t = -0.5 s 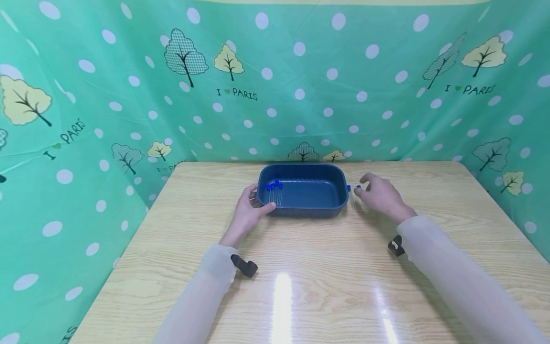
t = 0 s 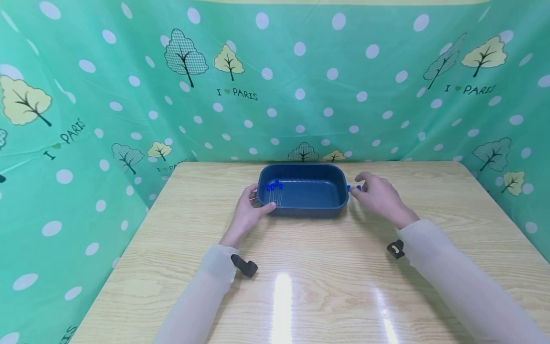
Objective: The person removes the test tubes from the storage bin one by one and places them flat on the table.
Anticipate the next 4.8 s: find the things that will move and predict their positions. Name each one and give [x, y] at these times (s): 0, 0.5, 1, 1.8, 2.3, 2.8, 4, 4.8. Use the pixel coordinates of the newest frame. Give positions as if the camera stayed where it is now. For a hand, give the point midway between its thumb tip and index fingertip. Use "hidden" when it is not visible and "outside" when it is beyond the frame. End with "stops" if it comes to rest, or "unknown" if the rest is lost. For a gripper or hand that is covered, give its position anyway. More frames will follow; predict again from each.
right hand: [353, 184] [344, 181] [333, 181] [317, 183] [310, 187] [304, 187] [293, 187] [289, 186]

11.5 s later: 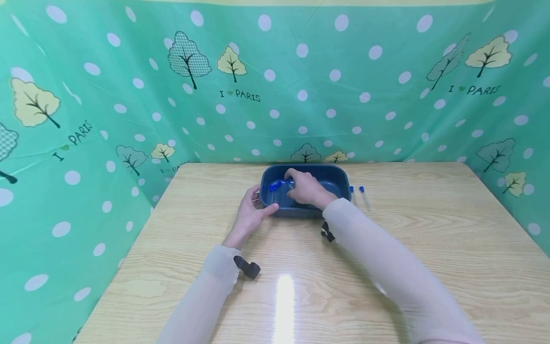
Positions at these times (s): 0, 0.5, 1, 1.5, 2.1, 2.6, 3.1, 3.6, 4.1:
clear test tube with blue cap: [291, 186] [293, 185] [298, 185] [304, 186] [313, 188] [321, 188] [330, 188] [336, 190] [341, 189]
right hand: [283, 185] [285, 184] [292, 184] [297, 184] [308, 186] [316, 187] [325, 187] [333, 189] [338, 189]

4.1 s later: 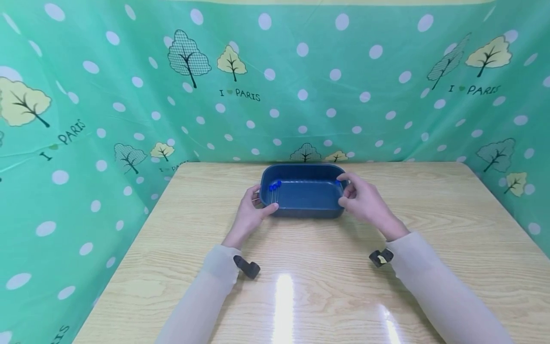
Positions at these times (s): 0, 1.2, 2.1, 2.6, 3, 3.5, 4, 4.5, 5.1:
clear test tube with blue cap: [341, 189] [356, 188] [369, 188] [372, 188] [373, 190] [375, 190] [375, 194] stops
right hand: [339, 189] [353, 187] [366, 186] [369, 187] [371, 188] [372, 189] stops

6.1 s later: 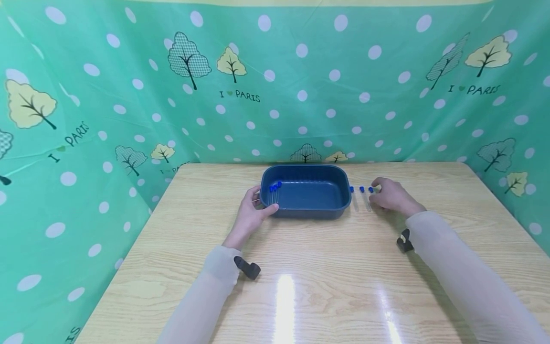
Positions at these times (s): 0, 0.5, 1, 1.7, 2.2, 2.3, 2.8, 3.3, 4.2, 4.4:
right hand: [372, 191] [372, 191] [372, 188] [366, 184] [357, 182] [355, 182] [345, 182] [335, 183] [319, 184] [315, 185]

